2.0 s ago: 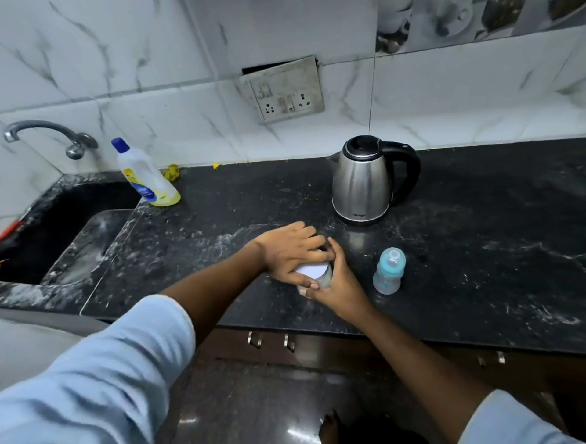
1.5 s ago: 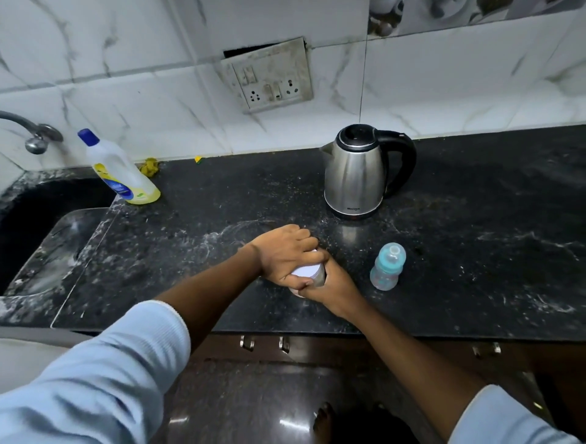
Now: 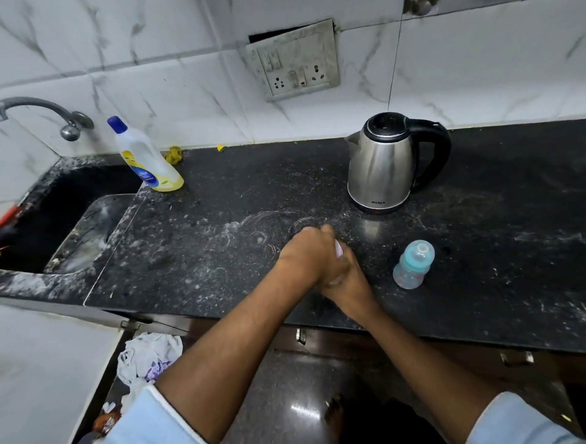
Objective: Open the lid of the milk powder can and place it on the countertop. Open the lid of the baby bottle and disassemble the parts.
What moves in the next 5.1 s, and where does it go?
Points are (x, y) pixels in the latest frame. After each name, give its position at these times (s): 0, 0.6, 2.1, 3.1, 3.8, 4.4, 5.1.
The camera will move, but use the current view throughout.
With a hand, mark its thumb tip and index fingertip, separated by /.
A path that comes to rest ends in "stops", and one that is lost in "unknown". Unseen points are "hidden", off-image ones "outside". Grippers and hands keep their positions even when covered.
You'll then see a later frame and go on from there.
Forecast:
lavender jar lid: (338, 249) (265, 268) (276, 275) stops
clear milk powder jar: (333, 277) (323, 264) (334, 268) stops
clear baby bottle body: (409, 274) (409, 274) (408, 279) (407, 274) (426, 284) (470, 273) (470, 255)
clear bottle cap: (420, 251) (420, 251) hidden (517, 230) (504, 254) outside outside
blue bottle ring with nipple: (417, 259) (417, 259) hidden (412, 260) (418, 258) (438, 222) (458, 218)
left hand: (342, 255)/(322, 239) (282, 274)/(255, 262) (439, 271)/(426, 265) (432, 282)/(414, 257) (450, 281)/(428, 262) (498, 232)/(462, 186) (504, 244)/(438, 189)
right hand: (309, 285)/(330, 244) (309, 289)/(328, 246) (405, 244)/(423, 249) (499, 238)/(521, 230) (473, 272)/(484, 247) (503, 263)/(431, 277) (441, 273)/(450, 241)

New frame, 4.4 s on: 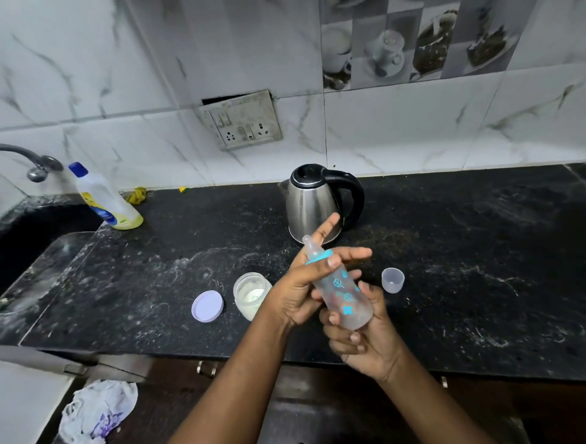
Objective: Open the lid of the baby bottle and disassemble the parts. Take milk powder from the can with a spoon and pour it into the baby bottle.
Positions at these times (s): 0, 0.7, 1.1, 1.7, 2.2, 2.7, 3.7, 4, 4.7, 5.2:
clear baby bottle body: (343, 297) (358, 282) (347, 282) (338, 290) (333, 295) (331, 292) (340, 294) stops
blue bottle ring with nipple: (318, 254) (348, 251) (343, 256) (341, 268) (338, 273) (403, 278) (400, 317) (399, 317) stops
small pale green scoop: (256, 295) (256, 295) (256, 295) (256, 295) (256, 295) (256, 295) (256, 295) (256, 295) (256, 295) (240, 296)
left hand: (348, 261)/(343, 224) (366, 271)/(328, 226) (366, 293)/(354, 267) (351, 300)/(340, 268) (344, 307)/(336, 272) (344, 311)/(334, 287) (351, 311)/(342, 287) (342, 304)/(322, 264) (269, 316)/(242, 277) (262, 316)/(232, 283)
right hand: (354, 286)/(310, 300) (340, 299)/(346, 271) (337, 306)/(343, 272) (339, 289)/(339, 251) (323, 292)/(330, 253) (391, 294)/(396, 269) (400, 302)/(402, 290) (370, 284)/(364, 272) (260, 279)/(256, 284) (251, 289)/(250, 282)

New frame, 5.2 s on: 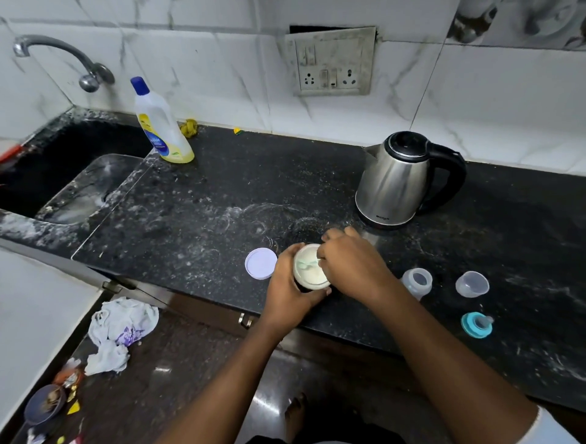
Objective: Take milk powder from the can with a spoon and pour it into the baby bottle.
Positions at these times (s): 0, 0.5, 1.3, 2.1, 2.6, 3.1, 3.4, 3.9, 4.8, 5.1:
clear milk powder jar: (310, 268) (307, 258) (305, 261) (307, 262) (308, 262) (310, 260) (310, 256) (311, 259) stops
small pale green scoop: (309, 265) (309, 248) (303, 261) (305, 264) (305, 267) (314, 256) (324, 248) (328, 247) (443, 236) (464, 263)
left hand: (329, 291)/(301, 249) (333, 280)/(302, 236) (326, 284)/(301, 241) (322, 283)/(299, 240) (324, 284)/(302, 240) (322, 283)/(301, 236) (324, 279)/(303, 230) (324, 283)/(304, 240) (412, 286)/(399, 240) (428, 314)/(408, 263)
right hand: (326, 262)/(322, 253) (325, 262)/(326, 264) (312, 261)/(312, 265) (314, 263)/(313, 268) (313, 265)/(314, 272) (329, 255)/(326, 262) (343, 251)/(340, 254) (346, 247)/(341, 252) (465, 246)/(458, 253) (488, 274)/(476, 282)

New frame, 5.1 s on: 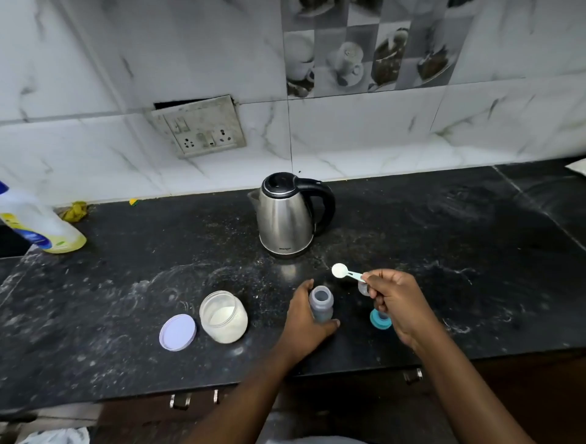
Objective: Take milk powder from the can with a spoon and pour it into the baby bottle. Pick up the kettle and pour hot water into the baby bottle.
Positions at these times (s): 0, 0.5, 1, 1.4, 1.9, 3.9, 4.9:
clear baby bottle body: (321, 304) (316, 281) (311, 278) (308, 284) (304, 284) hidden (313, 305)
small pale green scoop: (347, 272) (333, 268) (324, 266) (321, 275) (317, 276) (226, 313) (226, 313)
left hand: (339, 326)/(314, 285) (332, 293)/(323, 264) (326, 291)/(317, 262) (321, 295)/(313, 265) (317, 297)/(306, 266) (311, 314)/(302, 307) (325, 319)/(315, 298)
right hand: (366, 276)/(360, 285) (354, 269)/(349, 274) (344, 277)/(337, 269) (339, 290)/(335, 280) (335, 293)/(330, 286) (224, 278)/(227, 282) (315, 166)/(314, 199)

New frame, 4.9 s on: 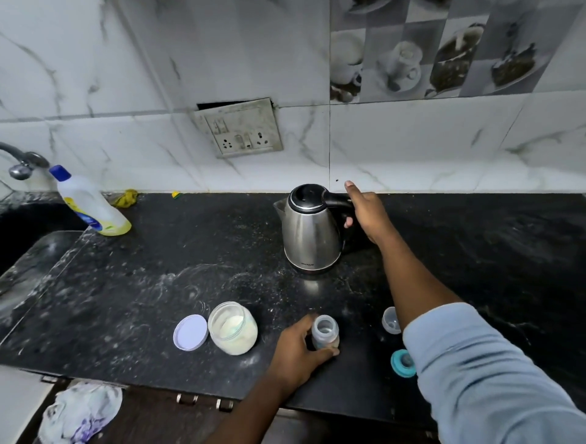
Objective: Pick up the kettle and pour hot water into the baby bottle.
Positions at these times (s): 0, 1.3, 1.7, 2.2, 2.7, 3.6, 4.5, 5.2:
clear baby bottle body: (325, 333) (293, 236) (325, 239) (330, 232) (331, 240) (330, 248) (328, 245) (332, 248)
steel electric kettle: (312, 229) (384, 196) (429, 211) (417, 220) (417, 217) (421, 222) stops
left hand: (336, 352)/(329, 326) (308, 258)/(296, 222) (337, 260)/(327, 221) (342, 256)/(331, 214) (343, 263)/(332, 219) (344, 269)/(330, 228) (342, 266)/(327, 227) (344, 270)/(332, 229)
right hand: (347, 181)/(342, 216) (458, 119)/(456, 151) (499, 117)/(507, 164) (466, 131)/(480, 171) (453, 123)/(476, 159) (448, 128)/(480, 160) (445, 129)/(480, 158) (438, 134)/(469, 159)

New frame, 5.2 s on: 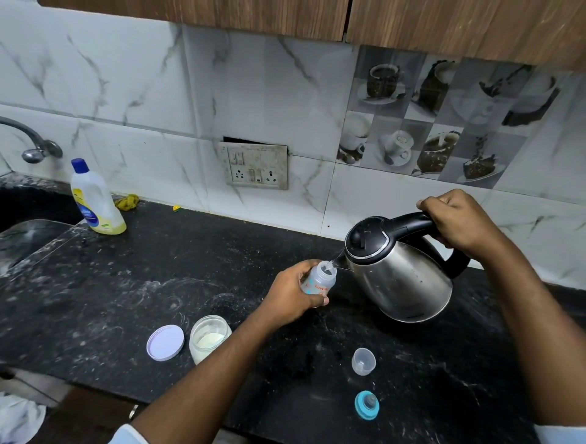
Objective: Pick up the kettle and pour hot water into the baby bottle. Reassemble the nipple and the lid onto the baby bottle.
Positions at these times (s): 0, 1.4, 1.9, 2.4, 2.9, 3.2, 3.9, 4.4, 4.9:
clear baby bottle body: (320, 280) (314, 279) (313, 272) (295, 308) (287, 350) (284, 353) (311, 357) (310, 382) (310, 382)
blue bottle ring with nipple: (366, 405) (366, 405) (366, 405) (366, 405) (366, 405) (366, 405) (366, 405) (366, 404) (311, 366)
steel electric kettle: (396, 270) (388, 270) (384, 267) (348, 252) (311, 269) (304, 269) stops
left hand: (328, 301)/(322, 264) (323, 300)/(317, 265) (323, 292)/(316, 258) (305, 327)/(298, 295) (299, 368)/(292, 331) (297, 370)/(289, 334) (316, 379)/(312, 349) (323, 402)/(311, 341) (319, 383)/(330, 354)
right hand: (419, 203)/(440, 226) (412, 206)/(437, 228) (418, 206)/(432, 235) (404, 224)/(401, 238) (356, 248)/(350, 255) (350, 249)/(344, 255) (382, 376)/(390, 364) (369, 409)/(370, 395) (320, 363)/(329, 351)

